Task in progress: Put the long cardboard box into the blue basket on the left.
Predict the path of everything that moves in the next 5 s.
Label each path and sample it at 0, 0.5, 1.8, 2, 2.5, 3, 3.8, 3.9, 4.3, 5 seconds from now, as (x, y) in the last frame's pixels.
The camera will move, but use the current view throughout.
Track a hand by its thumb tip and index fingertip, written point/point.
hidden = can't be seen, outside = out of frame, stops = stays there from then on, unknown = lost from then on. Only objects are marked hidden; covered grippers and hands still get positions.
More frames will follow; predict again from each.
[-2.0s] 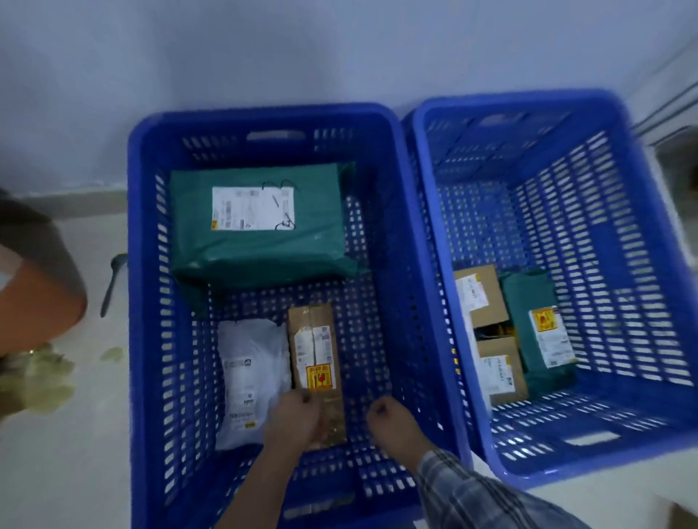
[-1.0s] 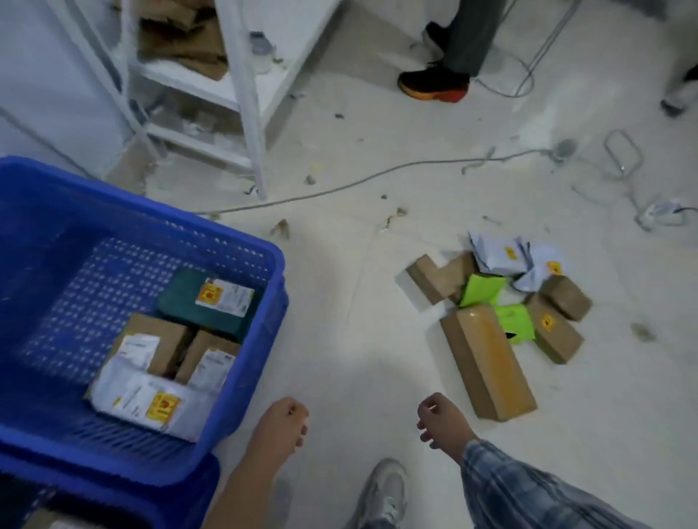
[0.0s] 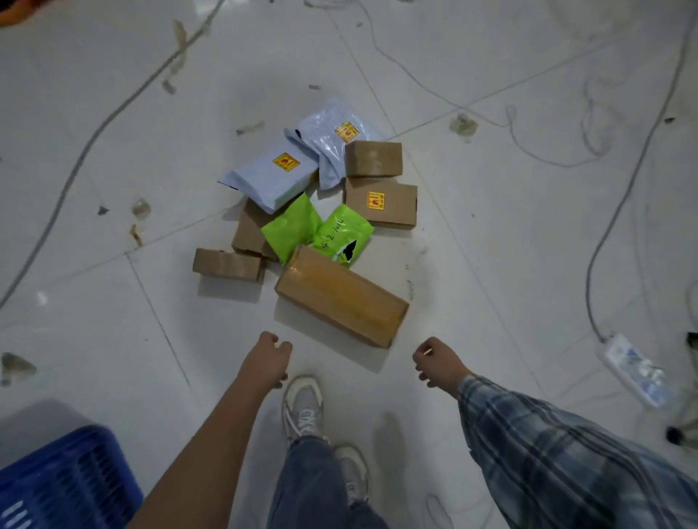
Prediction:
long cardboard box with yellow tape: (342, 297) (342, 297) (354, 265) (348, 257) (338, 270) (235, 300) outside outside outside outside
left hand: (284, 343)/(276, 339) (300, 299)/(279, 292) (259, 239)/(255, 254) (265, 239)/(237, 271) (320, 255)/(301, 274) (213, 323)/(182, 299) outside outside outside outside
right hand: (414, 354)/(418, 358) (395, 336)/(410, 335) (439, 282)/(414, 295) (411, 292)/(421, 282) (378, 340)/(418, 271) (273, 318)/(276, 287) outside outside outside outside

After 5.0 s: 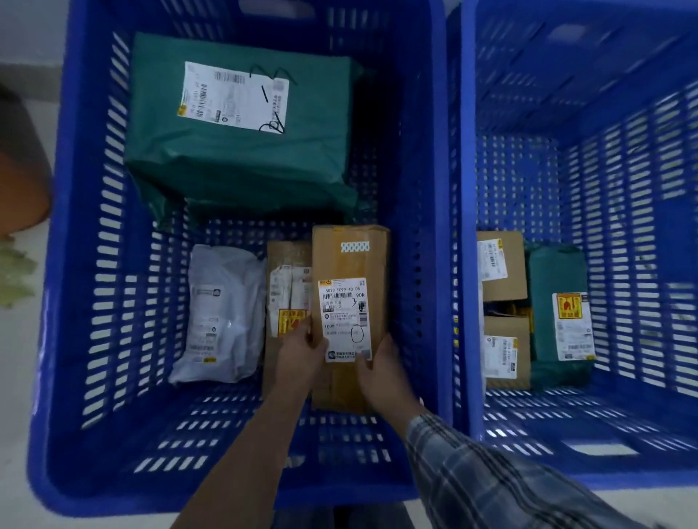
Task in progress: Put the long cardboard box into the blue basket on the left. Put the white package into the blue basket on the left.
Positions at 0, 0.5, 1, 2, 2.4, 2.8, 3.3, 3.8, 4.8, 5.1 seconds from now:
left hand: (324, 340)/(316, 316) (324, 341)/(314, 334) (325, 380)/(327, 391) outside outside outside outside outside outside outside
right hand: (359, 350)/(381, 328) (362, 364)/(382, 342) (367, 398)/(351, 406) outside outside outside outside outside outside outside

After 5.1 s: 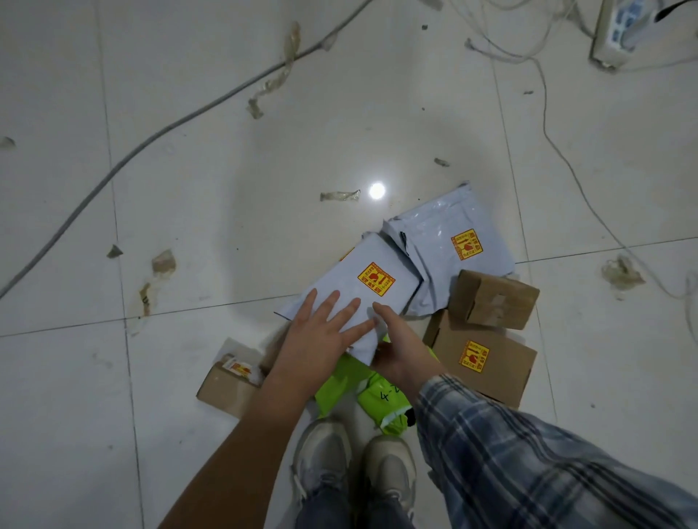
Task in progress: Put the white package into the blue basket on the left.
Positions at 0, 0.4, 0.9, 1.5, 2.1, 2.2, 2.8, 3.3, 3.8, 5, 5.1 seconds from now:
white plastic mailer package: (354, 294) (353, 313) (447, 231) hidden hidden hidden hidden hidden hidden outside outside
left hand: (331, 358)/(359, 327) (363, 382)/(379, 321) (279, 260)/(283, 198) unknown
right hand: (365, 306)/(356, 312) (418, 317)/(389, 336) (673, 216)/(522, 211) unknown

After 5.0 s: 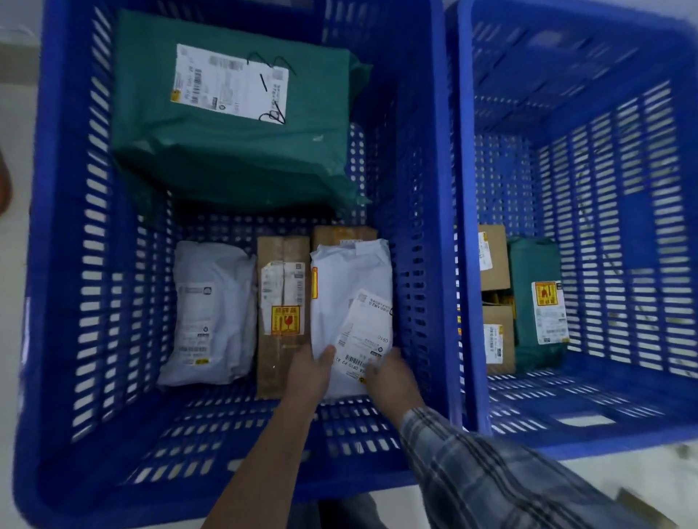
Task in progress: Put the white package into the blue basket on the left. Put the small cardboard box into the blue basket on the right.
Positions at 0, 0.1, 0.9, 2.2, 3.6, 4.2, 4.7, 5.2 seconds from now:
white plastic mailer package: (352, 316) (352, 316) (366, 325) stops
small cardboard box with white label: hidden hidden hidden outside outside outside outside (622, 323)
left hand: (331, 347)/(324, 347) (333, 351)/(324, 350) (344, 377)/(329, 366) outside outside outside outside (593, 333)/(559, 317)
right hand: (373, 366)/(381, 363) (376, 382)/(382, 371) (547, 498)/(542, 472) outside outside outside outside (622, 343)/(597, 331)

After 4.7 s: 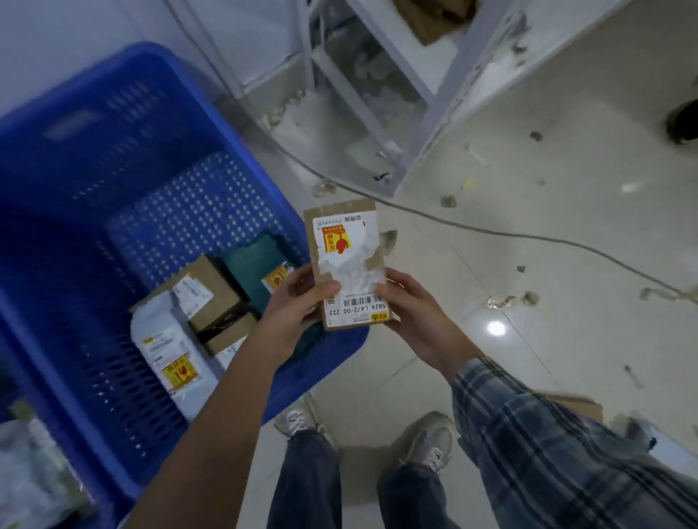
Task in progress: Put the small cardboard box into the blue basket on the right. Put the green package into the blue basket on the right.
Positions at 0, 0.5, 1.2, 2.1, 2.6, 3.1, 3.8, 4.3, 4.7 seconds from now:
small cardboard box with white label: (347, 264) (228, 321) (224, 350) stops
bright green package marked 3-4: (562, 452) (562, 452) (562, 452) (562, 452) (562, 452) (562, 452) (562, 452) (566, 463) (645, 516)
left hand: (336, 286)/(327, 265) (226, 335)/(224, 326) (218, 362)/(215, 377) (199, 304)/(197, 306) (504, 356)/(490, 366) (583, 482)/(565, 488) (589, 463)/(576, 439) (564, 451)/(553, 441) outside
right hand: (372, 288)/(370, 273) (249, 328)/(255, 317) (235, 361)/(241, 341) (300, 288)/(294, 299) (567, 469)/(573, 477) outside outside (599, 507)/(595, 505) (651, 518)/(631, 511)

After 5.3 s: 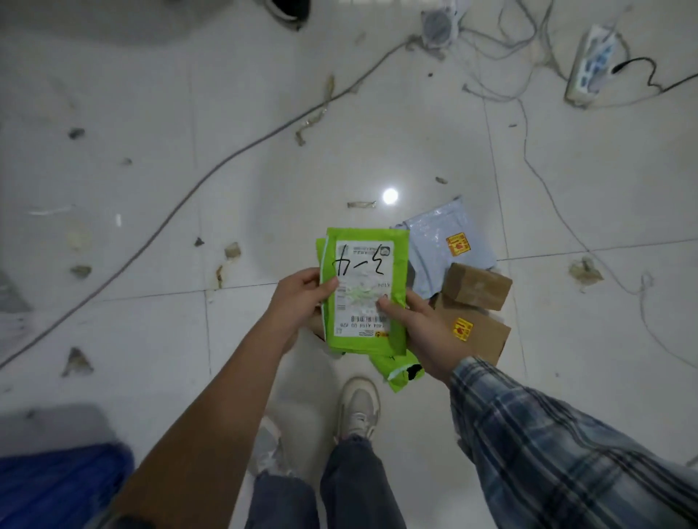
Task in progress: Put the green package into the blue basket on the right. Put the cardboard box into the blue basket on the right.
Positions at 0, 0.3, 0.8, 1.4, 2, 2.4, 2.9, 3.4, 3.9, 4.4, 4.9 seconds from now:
bright green package marked 3-4: (365, 290) (298, 302) (48, 422) outside outside outside outside outside outside hidden hidden
left hand: (334, 282)/(338, 275) (245, 305)/(238, 293) (18, 512)/(8, 474) outside outside outside outside outside outside (250, 438)/(245, 434) (339, 388)/(325, 370)
right hand: (374, 302)/(370, 285) (315, 348)/(311, 338) (11, 461)/(19, 446) outside outside outside outside outside (292, 507)/outside (406, 464)/(399, 476) (421, 414)/(414, 418)

